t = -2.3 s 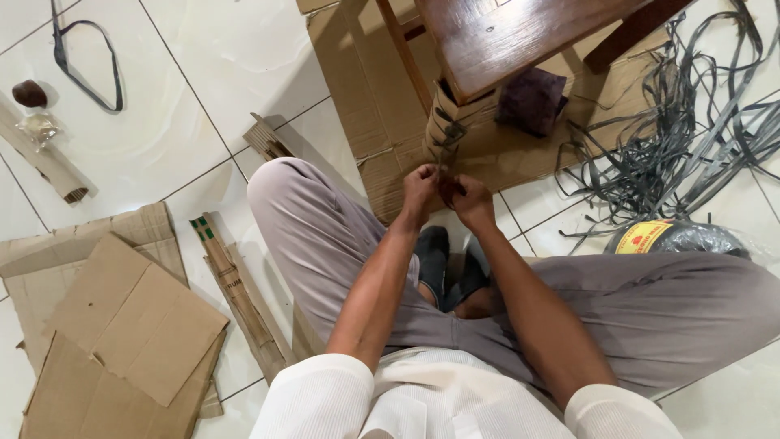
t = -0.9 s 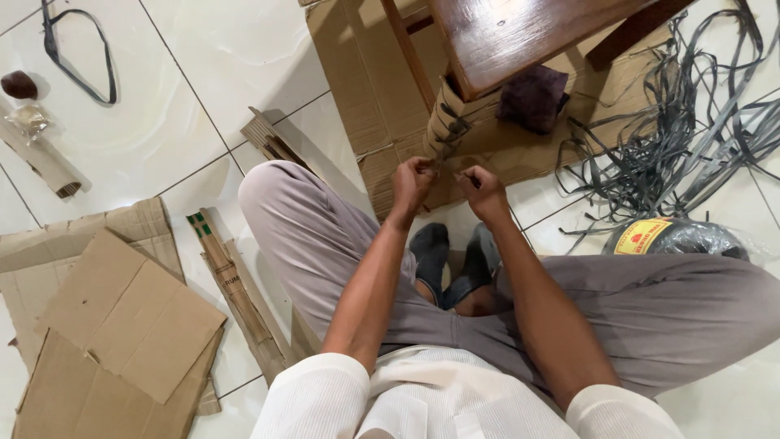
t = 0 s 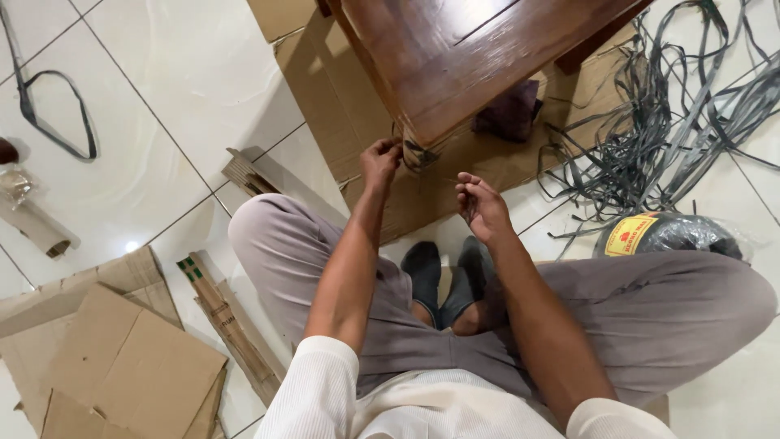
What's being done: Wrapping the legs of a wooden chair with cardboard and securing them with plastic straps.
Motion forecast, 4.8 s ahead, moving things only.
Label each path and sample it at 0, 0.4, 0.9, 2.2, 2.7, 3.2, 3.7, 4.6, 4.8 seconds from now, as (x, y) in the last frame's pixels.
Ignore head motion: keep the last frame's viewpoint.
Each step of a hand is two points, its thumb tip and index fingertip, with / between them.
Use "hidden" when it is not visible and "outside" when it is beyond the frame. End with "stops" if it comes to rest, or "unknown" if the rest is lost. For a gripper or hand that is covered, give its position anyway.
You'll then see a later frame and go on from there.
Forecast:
dark plastic strap: (395, 134) (409, 150) (428, 171) (418, 170) (421, 164) (412, 165) (418, 166) (422, 174) (421, 176)
left hand: (399, 144)/(400, 140) (381, 144)/(383, 136) (372, 142)/(390, 136) (410, 176)/(418, 182) (391, 180)/(390, 180) (388, 181)/(390, 182) (384, 176)/(387, 178) (408, 183)/(410, 185) (410, 187)/(411, 189)
right hand: (468, 186)/(464, 177) (469, 177)/(463, 168) (437, 146)/(443, 145) (442, 163)/(447, 174) (445, 162)/(444, 160) (450, 161)/(446, 154) (465, 145)/(464, 141) (457, 187)/(454, 183) (448, 190)/(447, 189)

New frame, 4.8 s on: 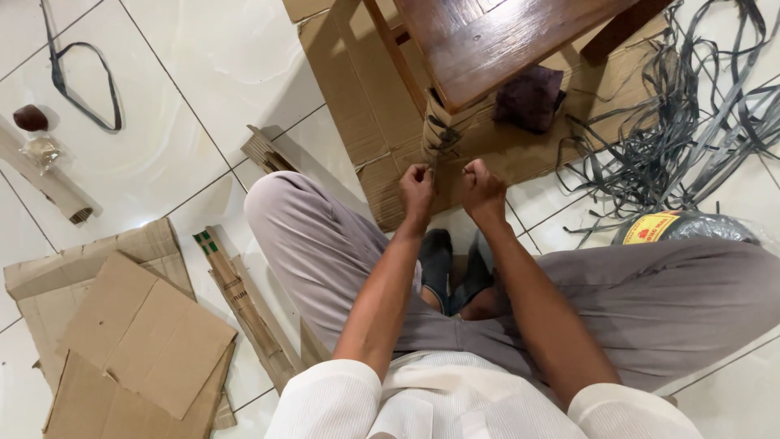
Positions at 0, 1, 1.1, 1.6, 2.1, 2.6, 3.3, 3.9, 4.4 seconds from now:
left hand: (431, 167)/(431, 169) (446, 159)/(447, 168) (445, 159)/(446, 169) (446, 163)/(449, 169) (443, 167)/(444, 166) (447, 167)/(442, 168) (444, 159)/(444, 161) (449, 159)/(449, 155) (447, 162)/(442, 158)
right hand: (470, 170)/(468, 169) (461, 172)/(455, 168) (458, 174)/(453, 169) (452, 179)/(450, 177) (447, 156)/(458, 156) (457, 160)/(454, 157) (457, 157)/(457, 153) (458, 159)/(455, 155) (457, 165)/(452, 161)

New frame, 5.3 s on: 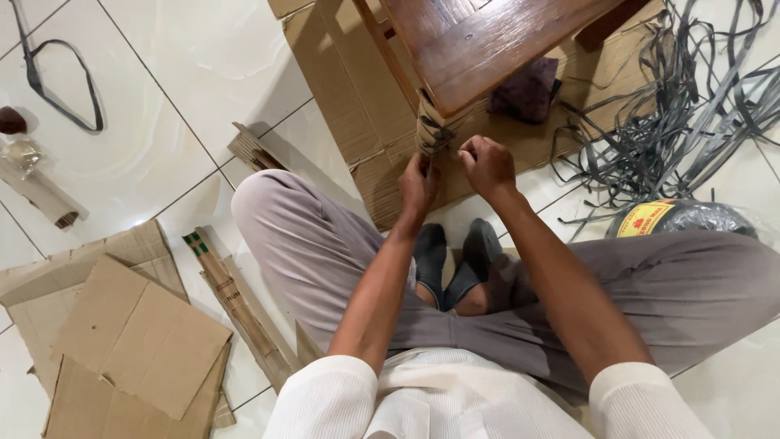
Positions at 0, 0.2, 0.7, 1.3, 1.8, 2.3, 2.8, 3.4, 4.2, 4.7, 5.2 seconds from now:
left hand: (434, 162)/(429, 155) (442, 167)/(442, 171) (447, 167)/(446, 167) (443, 163)/(447, 176) (444, 163)/(440, 167) (438, 152)/(442, 157) (439, 151)/(441, 162) (436, 152)/(439, 157) (438, 158)/(437, 156) stops
right hand: (461, 151)/(467, 150) (462, 161)/(466, 161) (455, 169)/(458, 165) (451, 157)/(454, 154) (456, 162)/(451, 157) (450, 155)/(452, 151) (454, 152)/(459, 146) (449, 155)/(450, 155) (450, 160)/(448, 154) (450, 155)/(454, 153) (452, 153)/(454, 156)

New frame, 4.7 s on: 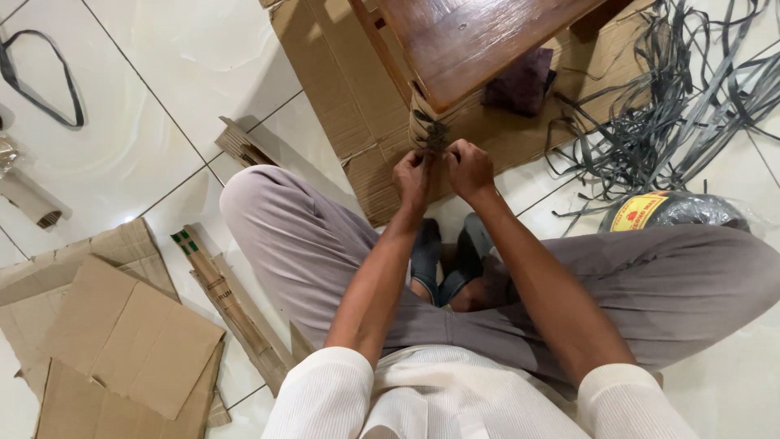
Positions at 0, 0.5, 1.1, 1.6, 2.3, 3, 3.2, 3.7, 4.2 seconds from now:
left hand: (430, 150)/(431, 151) (424, 147)/(430, 148) (437, 149)/(441, 154) (435, 146)/(439, 152) (446, 168)/(440, 175) (469, 207)/(466, 201) (471, 213)/(469, 199) (458, 225)/(458, 198) (455, 225)/(454, 198)
right hand: (447, 152)/(451, 150) (449, 149)/(451, 153) (448, 158)/(452, 155) (449, 159)/(451, 157) (456, 178)/(460, 172) (574, 151)/(576, 152) (600, 149)/(608, 145) (630, 150)/(642, 144) (608, 135)/(614, 124)

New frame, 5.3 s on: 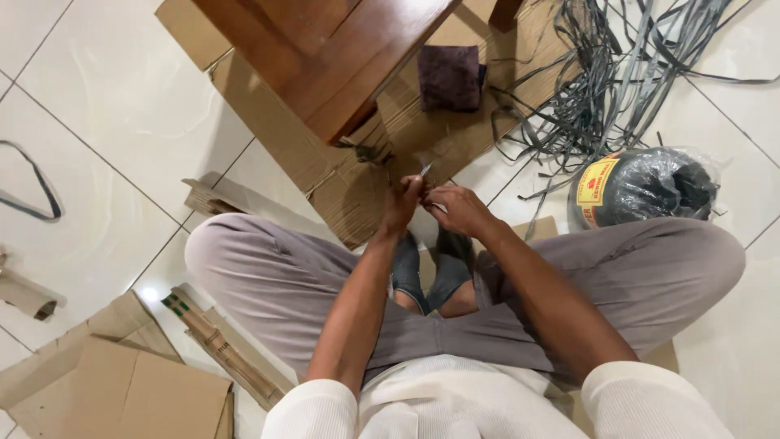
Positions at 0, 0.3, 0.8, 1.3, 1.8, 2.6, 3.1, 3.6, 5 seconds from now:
dark plastic strap: (425, 185) (432, 189) (430, 182) (464, 174) (411, 133) (415, 137) (387, 149) (398, 169) (388, 164)
left hand: (419, 178)/(424, 182) (416, 177)/(420, 184) (426, 179)/(425, 186) (369, 153)/(365, 158) (359, 147)/(347, 134) (372, 158)/(357, 151) (383, 162)/(378, 162) (390, 165)/(390, 165) (392, 171)/(390, 175)
right hand: (428, 205)/(424, 197) (441, 197)/(441, 193) (428, 191)/(429, 179) (467, 143)/(466, 148) (424, 116)/(421, 116) (429, 136)/(428, 137) (420, 164)/(420, 163) (409, 185)/(413, 185) (383, 161)/(391, 156)

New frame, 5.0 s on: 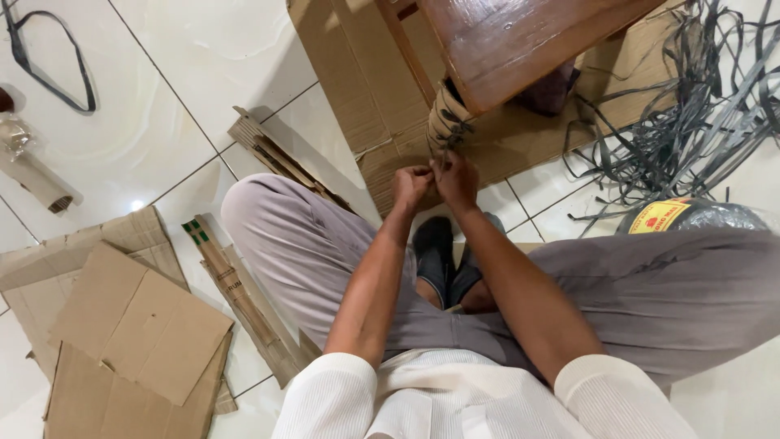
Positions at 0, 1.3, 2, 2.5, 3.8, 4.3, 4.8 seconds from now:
left hand: (435, 170)/(431, 173) (427, 154)/(434, 156) (424, 165)/(422, 158) (412, 152)/(408, 151) (407, 171)/(416, 154) (417, 173)/(425, 165) (412, 149)/(416, 159)
right hand: (431, 159)/(440, 155) (440, 159)/(445, 160) (443, 166)/(444, 159) (455, 160)/(457, 159) (437, 176)/(437, 169) (443, 173)/(432, 158) (443, 166)/(443, 162)

